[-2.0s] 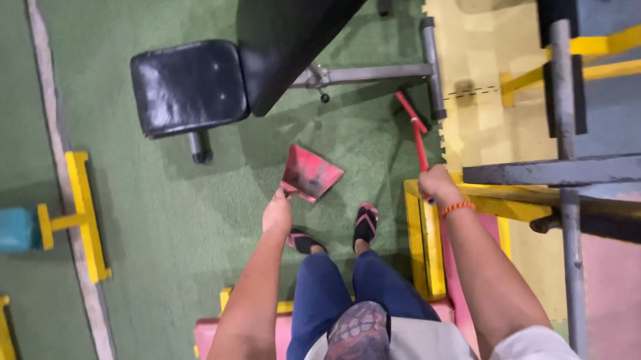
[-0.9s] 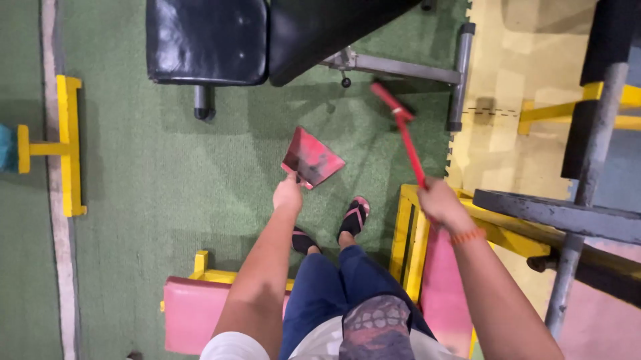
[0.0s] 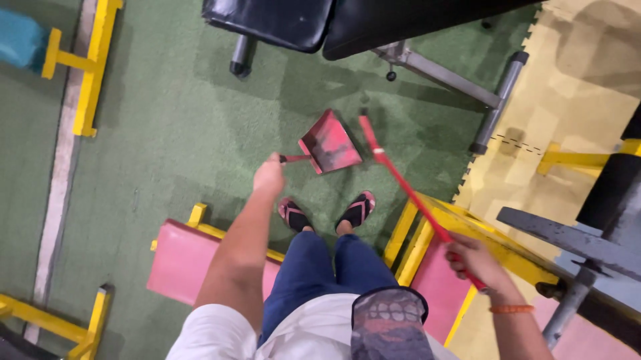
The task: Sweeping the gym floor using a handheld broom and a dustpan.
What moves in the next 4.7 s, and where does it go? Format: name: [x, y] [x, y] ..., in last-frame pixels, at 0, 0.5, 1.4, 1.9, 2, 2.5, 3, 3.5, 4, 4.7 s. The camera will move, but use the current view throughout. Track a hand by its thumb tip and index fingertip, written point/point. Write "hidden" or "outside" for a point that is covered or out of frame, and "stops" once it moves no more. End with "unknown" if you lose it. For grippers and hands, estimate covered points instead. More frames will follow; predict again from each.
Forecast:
red dustpan: [329, 144] [275, 158] [260, 160] [258, 159] [256, 159] [248, 164] stops
red broom with black bristles: [403, 184] [404, 175] [375, 177] [297, 196] [294, 197] [329, 179] [320, 177] [321, 179] [263, 199] [278, 186]
left hand: [283, 165]/[277, 166] [262, 179]/[257, 175] [255, 187]/[250, 179] [257, 184]/[250, 180] [255, 185]/[248, 180] [240, 190]/[240, 181] [245, 187]/[245, 179] [244, 187]/[245, 178] [242, 184]/[244, 177] [235, 186]/[239, 178]
right hand: [449, 244]/[444, 233] [396, 218]/[396, 218] [379, 225]/[387, 216] [295, 249]/[301, 243] [309, 246]/[317, 237] [363, 229]/[365, 222] [343, 221]/[352, 216] [321, 238]/[323, 234] [305, 254]/[307, 242] [277, 243]/[284, 239]

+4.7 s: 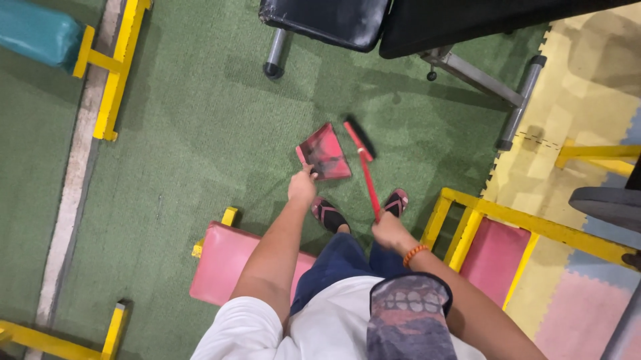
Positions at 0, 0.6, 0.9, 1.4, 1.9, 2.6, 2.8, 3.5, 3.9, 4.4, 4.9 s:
red dustpan: [324, 154] [325, 153] [323, 137] [321, 113] [320, 109] [310, 113] [304, 110] [252, 103] [250, 107] stops
red broom with black bristles: [367, 173] [384, 152] [440, 92] [390, 104] [406, 76] [348, 117] [342, 125] [337, 80] [269, 109] [343, 83] [267, 132]
left hand: [313, 177]/[314, 169] [308, 169]/[308, 162] [300, 153]/[298, 145] [320, 146]/[315, 138] [315, 136]/[307, 129] [310, 135]/[302, 130] [300, 136]/[293, 130] [245, 130]/[240, 127] [249, 129]/[244, 128] [246, 133]/[242, 131] [253, 134]/[247, 132]
right hand: [371, 229]/[372, 226] [435, 207]/[431, 190] [463, 137]/[458, 137] [387, 170]/[401, 158] [472, 121]/[461, 116] [384, 159]/[381, 150] [406, 158]/[393, 152] [343, 136]/[346, 138] [292, 162]/[299, 161] [357, 135]/[355, 134] [300, 178]/[301, 177]

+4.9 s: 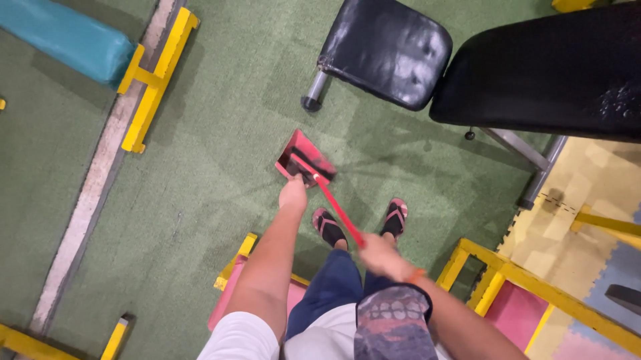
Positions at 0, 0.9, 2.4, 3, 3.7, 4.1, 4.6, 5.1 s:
red dustpan: [303, 160] [297, 166] [287, 179] [287, 182] [284, 188] [282, 195] [237, 185] [200, 183]
red broom with black bristles: [330, 198] [339, 197] [331, 140] [334, 168] [317, 185] [292, 184] [286, 121] [245, 153]
left hand: [306, 187]/[299, 183] [295, 192]/[287, 187] [289, 213]/[282, 210] [278, 216]/[274, 221] [292, 213]/[288, 216] [264, 218]/[260, 222] [223, 214]/[220, 216] [202, 210]/[199, 208]
right hand: [362, 251]/[360, 247] [392, 246]/[383, 240] [381, 185]/[376, 171] [414, 184]/[403, 178] [355, 221]/[361, 220] [373, 198]/[358, 183] [343, 140]/[338, 136] [283, 205]/[289, 198]

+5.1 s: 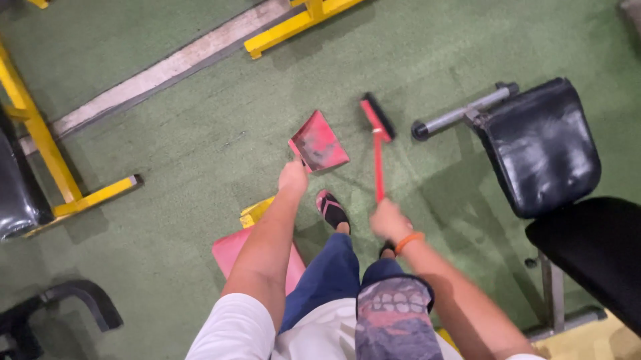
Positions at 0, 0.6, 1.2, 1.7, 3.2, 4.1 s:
red dustpan: [317, 144] [312, 141] [311, 141] [308, 141] [317, 96] [308, 100]
red broom with black bristles: [379, 152] [393, 142] [335, 172] [360, 154] [385, 90] [325, 101]
left hand: [303, 168]/[299, 162] [301, 166]/[297, 160] [299, 168]/[294, 161] [286, 147]/[283, 144] [302, 127]/[298, 122] [298, 122]/[291, 121]
right hand: [377, 219]/[383, 217] [430, 207]/[425, 197] [345, 224]/[350, 225] [403, 207]/[397, 194] [449, 116]/[442, 114] [365, 147]/[362, 148]

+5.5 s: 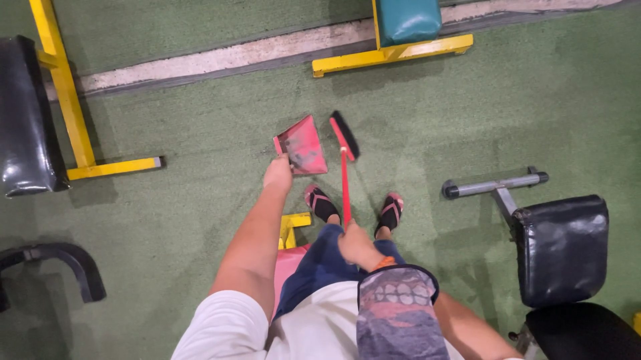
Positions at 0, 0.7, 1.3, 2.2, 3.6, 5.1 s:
red dustpan: [301, 147] [295, 155] [291, 161] [286, 164] [296, 161] [302, 165]
red broom with black bristles: [345, 172] [404, 156] [345, 189] [342, 188] [368, 127] [344, 156]
left hand: [292, 168]/[287, 162] [285, 179]/[278, 161] [283, 197]/[276, 169] [292, 210]/[282, 171] [299, 196]/[282, 171] [304, 198]/[279, 178]
right hand: [341, 234]/[349, 223] [408, 200]/[407, 197] [393, 236]/[390, 222] [381, 229]/[379, 220] [418, 138]/[412, 136] [415, 163]/[404, 155]

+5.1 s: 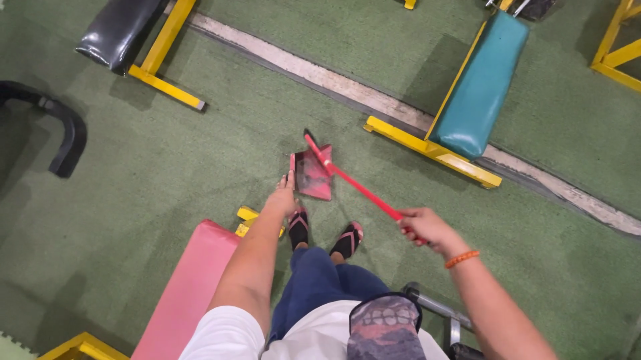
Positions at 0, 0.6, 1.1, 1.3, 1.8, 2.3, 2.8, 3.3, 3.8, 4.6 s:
red dustpan: [312, 174] [313, 172] [310, 166] [307, 162] [280, 140] [246, 120] [240, 118] [237, 121] [240, 120] [242, 114]
red broom with black bristles: [353, 182] [341, 180] [342, 174] [345, 161] [344, 85] [281, 129] [315, 99] [253, 136] [288, 110] [286, 62]
left hand: [296, 201]/[289, 172] [294, 197]/[289, 171] [293, 189]/[288, 172] [286, 183]/[288, 175] [244, 149]/[240, 145] [232, 144]/[233, 140] [219, 138]/[224, 137] [221, 141]/[226, 139] [229, 136]/[225, 135] [230, 138]/[227, 130]
right hand: [402, 221]/[397, 213] [353, 217]/[350, 220] [364, 213]/[365, 217] [373, 195]/[376, 202] [366, 124]/[364, 131] [288, 173]/[293, 175] [323, 141]/[327, 146] [281, 171]/[281, 172] [290, 150]/[304, 152] [305, 103]/[311, 111]

